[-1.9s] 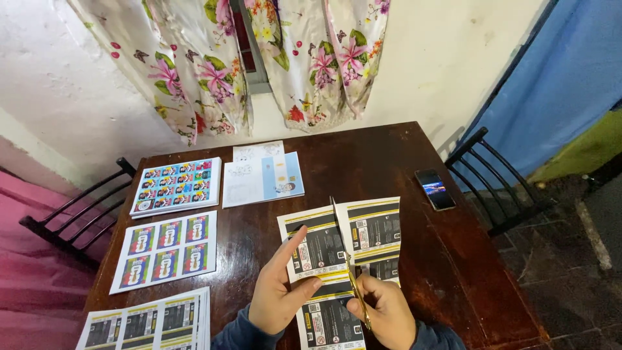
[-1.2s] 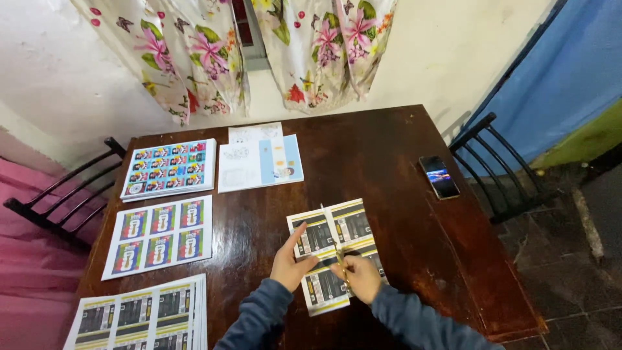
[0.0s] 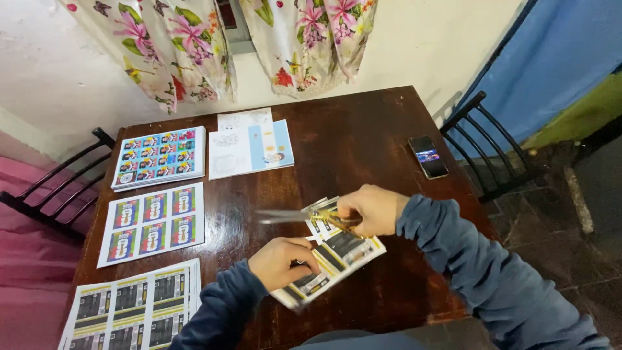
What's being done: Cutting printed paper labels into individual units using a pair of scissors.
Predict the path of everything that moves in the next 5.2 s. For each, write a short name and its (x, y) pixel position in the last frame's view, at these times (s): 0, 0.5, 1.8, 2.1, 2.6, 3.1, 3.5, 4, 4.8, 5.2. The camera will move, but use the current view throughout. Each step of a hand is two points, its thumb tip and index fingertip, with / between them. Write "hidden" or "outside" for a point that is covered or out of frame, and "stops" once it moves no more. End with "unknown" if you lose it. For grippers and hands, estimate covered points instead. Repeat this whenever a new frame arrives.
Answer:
gold-handled scissors: (319, 216) (378, 167) (363, 247) (359, 245) (355, 244) (354, 243) (354, 244) (354, 247) (356, 246) (371, 244)
black and yellow label strip: (328, 264) (271, 204) (288, 194) (281, 199) (278, 198) (278, 199) (278, 202) (278, 204) (287, 213) (306, 212)
left hand: (307, 274)/(313, 271) (288, 233)/(289, 225) (347, 215)/(335, 185) (343, 217)/(331, 188) (340, 218)/(326, 188) (340, 219)/(327, 191) (341, 221)/(324, 192) (340, 223)/(325, 194) (344, 235)/(330, 204) (363, 235)/(352, 204)
right hand: (354, 230)/(349, 219) (370, 209)/(378, 206) (360, 283)/(360, 273) (356, 283)/(357, 274) (354, 283)/(355, 276) (351, 284)/(354, 277) (348, 282)/(357, 280) (347, 285)/(357, 283) (350, 279)/(359, 284) (365, 278)/(373, 284)

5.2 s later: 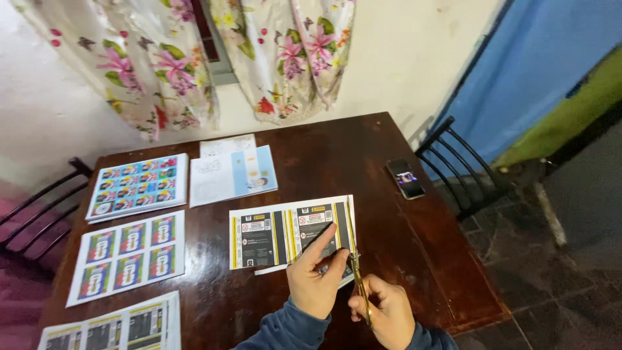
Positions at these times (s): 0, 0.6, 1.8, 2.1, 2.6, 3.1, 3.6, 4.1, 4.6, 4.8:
gold-handled scissors: (355, 262) (409, 282) (405, 282) (404, 288) (403, 290) (401, 288) (394, 284) stops
black and yellow label strip: (290, 232) (361, 236) (370, 199) (368, 201) (368, 203) (366, 203) (358, 201) (355, 200) (359, 211) (362, 219)
left hand: (345, 253)/(333, 223) (404, 261)/(398, 237) (380, 247)/(385, 207) (380, 253)/(384, 209) (381, 257)/(385, 212) (380, 258)/(383, 212) (373, 253)/(374, 208) (370, 253)/(371, 208) (376, 263)/(373, 216) (378, 270)/(378, 224)
right hand: (349, 297)/(358, 303) (402, 299)/(407, 312) (421, 323)/(408, 329) (418, 329)/(404, 331) (417, 334)/(405, 335) (411, 337)/(407, 335) (396, 332)/(408, 334) (393, 329)/(404, 334) (396, 328)/(408, 329) (394, 320)/(406, 324)

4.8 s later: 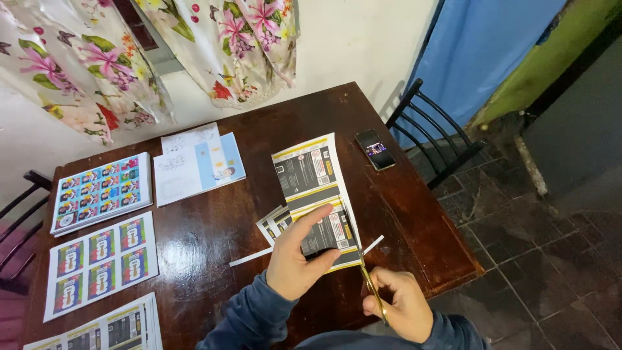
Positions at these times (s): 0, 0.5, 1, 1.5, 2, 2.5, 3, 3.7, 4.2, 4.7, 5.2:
gold-handled scissors: (362, 262) (362, 261) (362, 261) (356, 263) (361, 267) (362, 266) (361, 266) (365, 267) (377, 271) (375, 269) (364, 204)
black and yellow label strip: (315, 202) (315, 201) (314, 205) (319, 233) (327, 243) (327, 245) (326, 244) (337, 259) (350, 257) (355, 250) (324, 262)
left hand: (336, 253)/(331, 206) (338, 254)/(331, 205) (334, 254)/(327, 206) (317, 239)/(314, 200) (328, 253)/(322, 211) (327, 253)/(319, 209) (325, 254)/(317, 210) (336, 265)/(326, 215) (348, 267)/(343, 217) (355, 256)/(351, 220) (332, 259)/(350, 235)
right hand: (360, 299)/(374, 300) (359, 297)/(372, 301) (358, 299)/(371, 302) (362, 303)/(364, 304) (359, 299)/(365, 299) (358, 297)/(369, 301) (356, 300)/(370, 301) (359, 294)/(368, 294) (367, 293)/(377, 297) (365, 277)/(373, 284) (363, 241)/(370, 235)

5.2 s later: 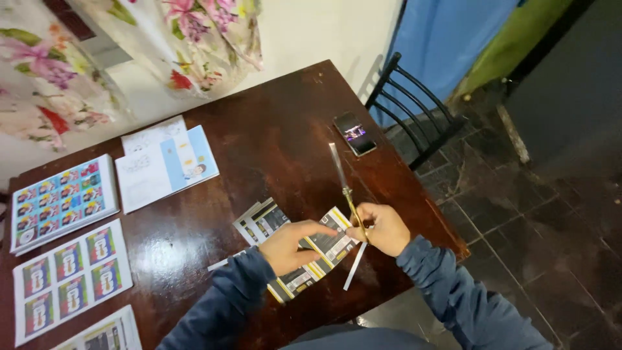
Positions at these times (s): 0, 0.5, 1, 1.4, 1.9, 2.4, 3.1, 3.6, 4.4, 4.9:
gold-handled scissors: (347, 192) (346, 177) (336, 249) (340, 246) (339, 248) (339, 246) (337, 247) (343, 246) (313, 198) (249, 248)
black and yellow label strip: (309, 257) (271, 230) (252, 217) (260, 220) (259, 222) (257, 223) (259, 226) (270, 230) (255, 220) (140, 231)
left hand: (316, 254)/(333, 228) (322, 271)/(323, 237) (301, 211)/(303, 201) (309, 216)/(312, 205) (309, 219)/(313, 209) (308, 219)/(311, 209) (307, 225)/(311, 213) (315, 230)/(318, 220) (275, 262)/(279, 239) (182, 267)/(157, 239)
right hand: (349, 230)/(355, 224) (328, 224)/(332, 218) (338, 295)/(344, 280) (341, 287)/(346, 284) (338, 289)/(348, 287) (340, 289)/(354, 290) (336, 288)/(353, 291) (340, 285)/(352, 289) (307, 243)/(312, 240) (261, 288)/(271, 284)

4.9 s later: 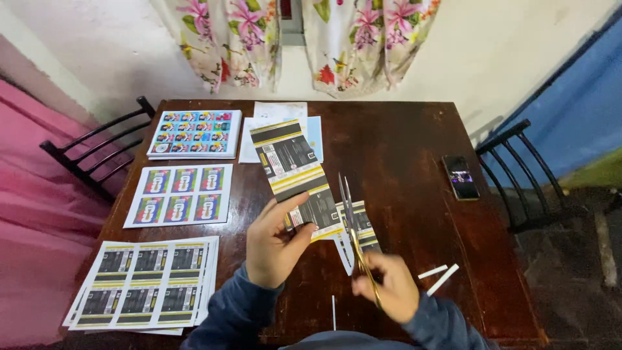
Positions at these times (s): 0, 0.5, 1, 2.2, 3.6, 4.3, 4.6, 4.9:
gold-handled scissors: (354, 238) (359, 254) (359, 255) (359, 254) (397, 211) (390, 191) (381, 171) (388, 241)
black and yellow label strip: (296, 182) (309, 165) (308, 170) (309, 169) (331, 194) (350, 241) (338, 237) (311, 205)
left hand: (312, 226)/(306, 194) (320, 221)/(318, 184) (321, 224)/(317, 187) (322, 226)/(318, 190) (345, 255)/(327, 204) (288, 249)/(294, 191) (303, 236)/(299, 181) (286, 214)/(287, 191)
right hand: (356, 279)/(359, 279) (362, 303)/(364, 302) (360, 303)/(364, 300) (359, 305)/(366, 302) (363, 257)/(367, 244) (406, 240)/(409, 229) (389, 223)/(393, 213) (398, 298)/(406, 286)

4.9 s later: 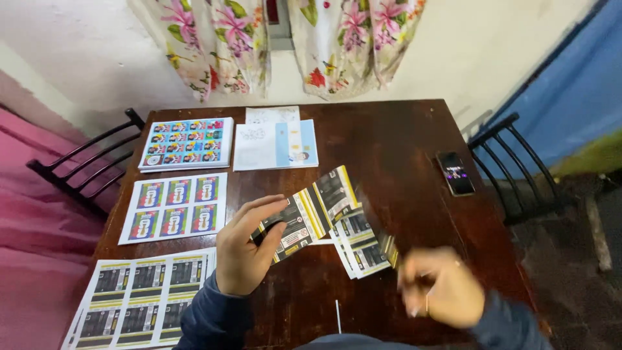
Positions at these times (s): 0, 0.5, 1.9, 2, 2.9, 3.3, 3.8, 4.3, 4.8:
gold-handled scissors: (386, 243) (355, 276) (358, 277) (358, 276) (357, 281) (350, 283) (352, 285) stops
black and yellow label strip: (306, 214) (332, 223) (339, 233) (338, 231) (324, 235) (324, 250) (323, 252) (325, 258) (326, 258)
left hand: (281, 226)/(280, 202) (298, 235)/(296, 208) (303, 246)/(303, 217) (303, 246)/(303, 216) (292, 265)/(294, 216) (303, 243)/(328, 222) (299, 247)/(324, 224) (306, 251)/(332, 228) (307, 251)/(332, 230)
right hand: (400, 300)/(407, 287) (370, 325)/(367, 320) (365, 334)/(376, 326) (364, 331)/(377, 324) (361, 334)/(383, 325) (363, 343)/(386, 327) (363, 345)/(388, 329) (364, 348)/(387, 332) (365, 343)/(383, 331)

